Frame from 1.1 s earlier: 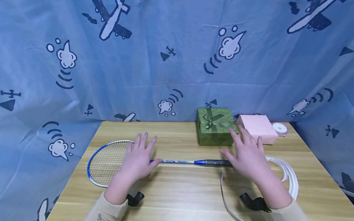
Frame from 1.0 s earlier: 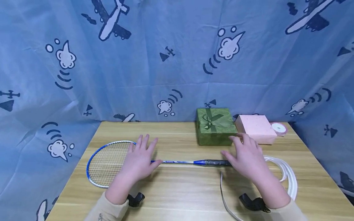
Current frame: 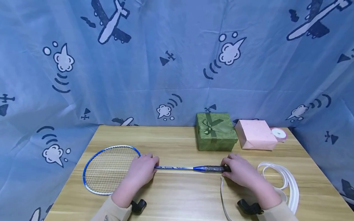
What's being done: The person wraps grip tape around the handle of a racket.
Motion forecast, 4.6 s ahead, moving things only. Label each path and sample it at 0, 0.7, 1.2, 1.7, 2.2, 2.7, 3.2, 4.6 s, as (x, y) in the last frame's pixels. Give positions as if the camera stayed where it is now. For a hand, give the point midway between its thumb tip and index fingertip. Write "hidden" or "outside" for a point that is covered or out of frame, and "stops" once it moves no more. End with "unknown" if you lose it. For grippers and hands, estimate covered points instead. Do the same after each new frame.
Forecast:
blue and white badminton racket: (159, 168) (158, 165) (156, 159) (156, 154) (148, 147) (148, 148) (142, 149) (132, 148)
left hand: (163, 169) (161, 167) (159, 160) (161, 155) (175, 151) (195, 154) (197, 155) (190, 149)
right hand: (228, 171) (228, 169) (230, 164) (231, 158) (230, 152) (225, 154) (221, 153) (226, 183)

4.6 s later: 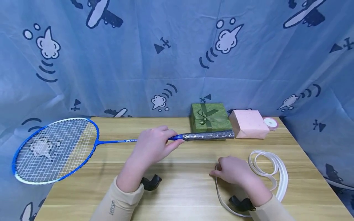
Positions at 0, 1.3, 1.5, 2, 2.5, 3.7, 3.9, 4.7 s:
white grip tape strip: (272, 177) (259, 175) (260, 175) (261, 176) (263, 174) (264, 166) (265, 167) (229, 167)
right hand: (222, 172) (204, 153) (202, 156) (200, 163) (211, 164) (232, 166) (224, 157) (209, 140)

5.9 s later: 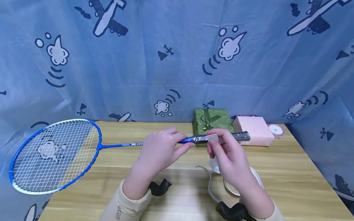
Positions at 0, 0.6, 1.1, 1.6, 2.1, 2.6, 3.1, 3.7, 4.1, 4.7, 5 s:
blue and white badminton racket: (133, 144) (137, 143) (135, 144) (133, 146) (135, 148) (138, 153) (135, 154) (134, 154) (134, 155) (134, 155) (137, 157)
white grip tape strip: (225, 173) (218, 178) (216, 181) (209, 182) (208, 182) (207, 182) (204, 182) (204, 182) (204, 180) stops
left hand: (196, 143) (193, 141) (192, 142) (193, 145) (193, 145) (197, 148) (197, 151) stops
right hand: (212, 139) (212, 150) (198, 154) (198, 151) (195, 147) (199, 152) (198, 155) (198, 156) (198, 158) (201, 154) (202, 156)

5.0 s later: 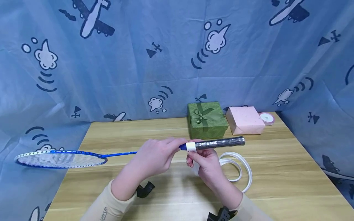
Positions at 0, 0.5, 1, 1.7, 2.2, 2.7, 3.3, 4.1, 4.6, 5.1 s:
blue and white badminton racket: (132, 153) (132, 149) (129, 149) (129, 152) (129, 153) (130, 154) (132, 155) (130, 157) (129, 159) (129, 160)
left hand: (190, 145) (190, 146) (190, 148) (185, 146) (184, 147) (184, 149) (182, 149) (182, 151) (182, 154) (182, 154)

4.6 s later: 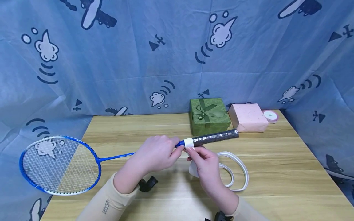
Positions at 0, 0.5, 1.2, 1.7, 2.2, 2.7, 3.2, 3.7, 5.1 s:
blue and white badminton racket: (130, 155) (130, 155) (130, 155) (131, 154) (134, 146) (132, 149) (130, 149) (127, 150) (127, 152)
left hand: (183, 151) (184, 151) (184, 151) (189, 145) (191, 142) (190, 140) (190, 141) stops

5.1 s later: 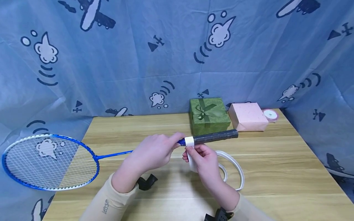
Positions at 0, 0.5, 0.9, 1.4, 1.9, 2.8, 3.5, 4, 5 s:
blue and white badminton racket: (127, 152) (126, 155) (131, 152) (131, 145) (129, 149) (144, 130) (145, 132) (143, 136) (138, 137)
white grip tape strip: (192, 163) (192, 163) (194, 161) (194, 160) (193, 157) (203, 156) (205, 152) (205, 150) (201, 141)
left hand: (188, 143) (187, 145) (191, 142) (189, 141) (188, 143) (164, 128) (161, 130) (159, 135) (155, 136)
right hand: (193, 149) (193, 148) (196, 145) (194, 149) (193, 144) (205, 135) (206, 139) (205, 141) (204, 141)

